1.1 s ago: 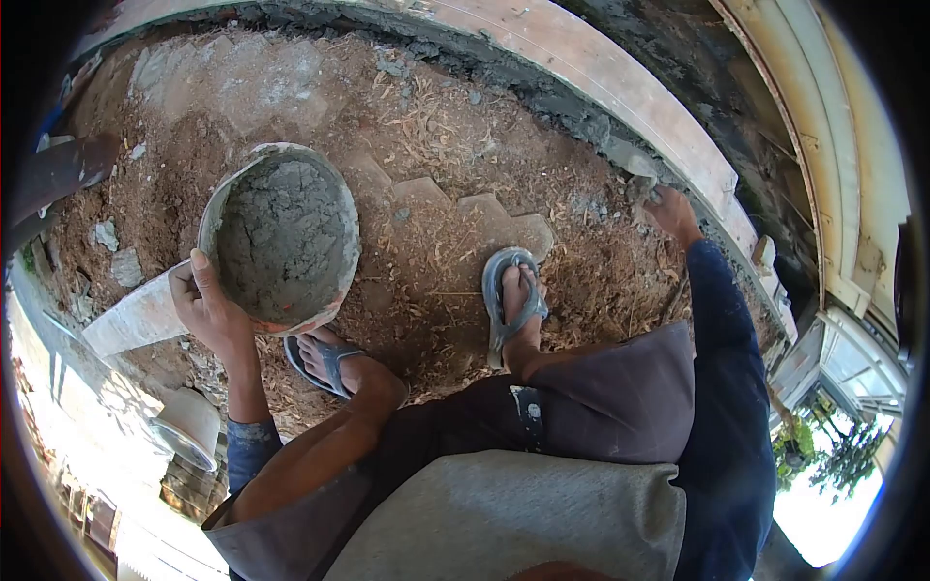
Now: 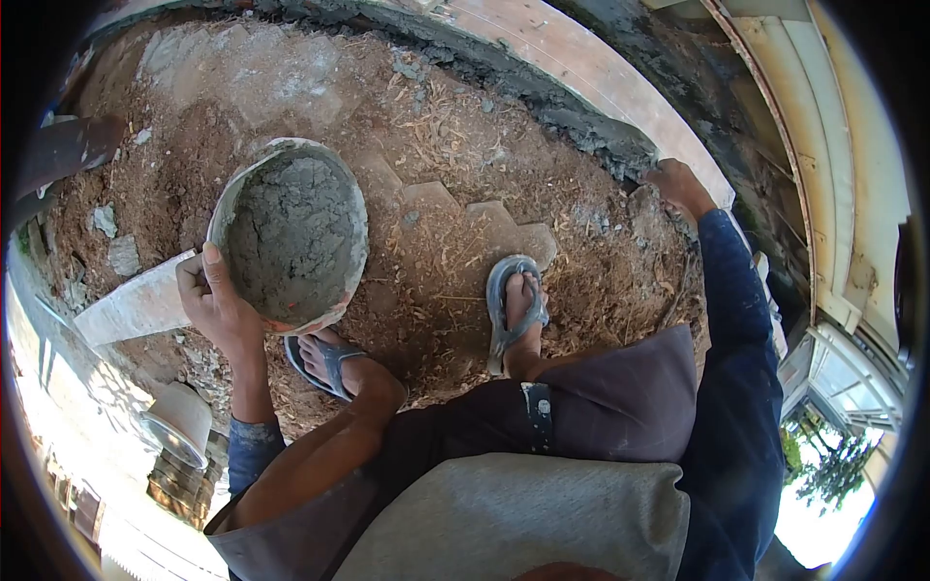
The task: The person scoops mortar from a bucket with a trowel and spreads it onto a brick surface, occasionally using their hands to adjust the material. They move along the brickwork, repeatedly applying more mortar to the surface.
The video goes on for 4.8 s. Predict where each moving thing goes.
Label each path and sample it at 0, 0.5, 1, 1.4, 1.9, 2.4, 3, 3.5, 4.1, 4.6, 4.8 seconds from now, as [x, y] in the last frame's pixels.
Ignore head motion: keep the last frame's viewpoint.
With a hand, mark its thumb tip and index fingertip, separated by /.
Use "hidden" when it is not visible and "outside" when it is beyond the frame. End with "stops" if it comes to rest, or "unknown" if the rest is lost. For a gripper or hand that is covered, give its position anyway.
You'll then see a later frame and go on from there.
white bucket of mortar: [288, 235] [279, 235] [273, 238] [269, 242] [267, 242] [262, 245] [244, 260] [255, 242] stops
metal trowel: [636, 168] [646, 188] [643, 181] [642, 178] [609, 160] [624, 172] [348, 207] [364, 249] [593, 137] [613, 154] [613, 148]
left hand: [206, 246]/[219, 264] [200, 250]/[213, 266] [198, 255]/[210, 268] [201, 259]/[212, 271] [198, 256]/[211, 271] [194, 260]/[206, 274] [181, 263]/[197, 273] [187, 251]/[200, 266] [174, 260]/[194, 276] stops
right hand: [646, 174]/[659, 182] [651, 215]/[662, 216] [639, 229]/[651, 229] [642, 206]/[652, 210] [618, 207]/[630, 204] [608, 218]/[619, 227] [417, 173]/[405, 161] [425, 247]/[417, 224] [597, 166]/[609, 184] [614, 177]/[623, 193] [610, 185]/[623, 189]

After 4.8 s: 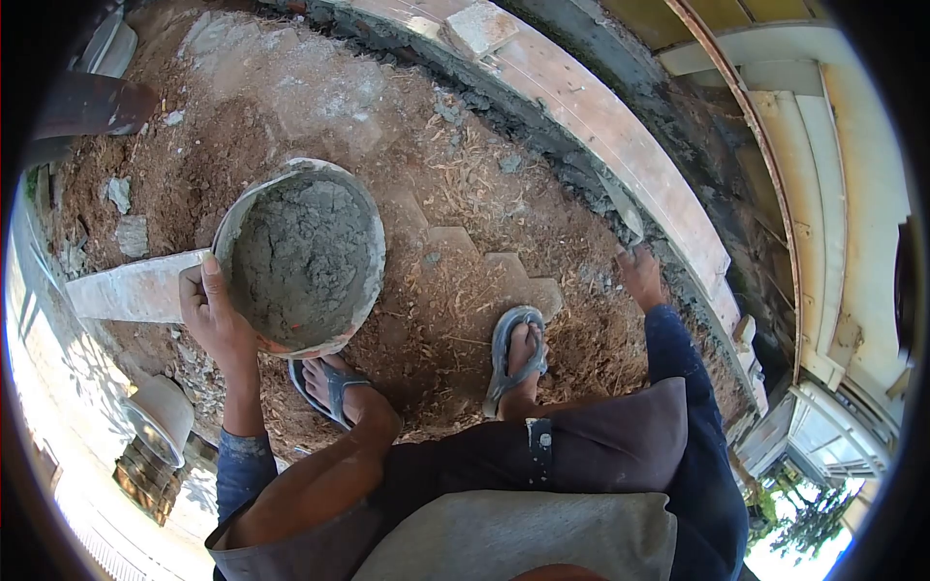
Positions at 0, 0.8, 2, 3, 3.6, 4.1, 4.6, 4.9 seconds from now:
metal trowel: [626, 214] [604, 200] [638, 238] [635, 226] [644, 257] [377, 246] [380, 264] [375, 241]
left hand: [206, 258]/[220, 279] [194, 263]/[212, 284] [197, 263]/[214, 284] [195, 263]/[212, 282] [185, 269]/[204, 291] [201, 271]/[220, 287] [208, 268]/[223, 282] [214, 271]/[224, 285]
right hand: [620, 249]/[631, 252] [608, 246]/[619, 252] [647, 253]/[648, 271] [634, 260]/[633, 277] [638, 277]/[647, 284] [452, 297]/[451, 269] [453, 302]/[444, 272] [455, 289]/[453, 258]

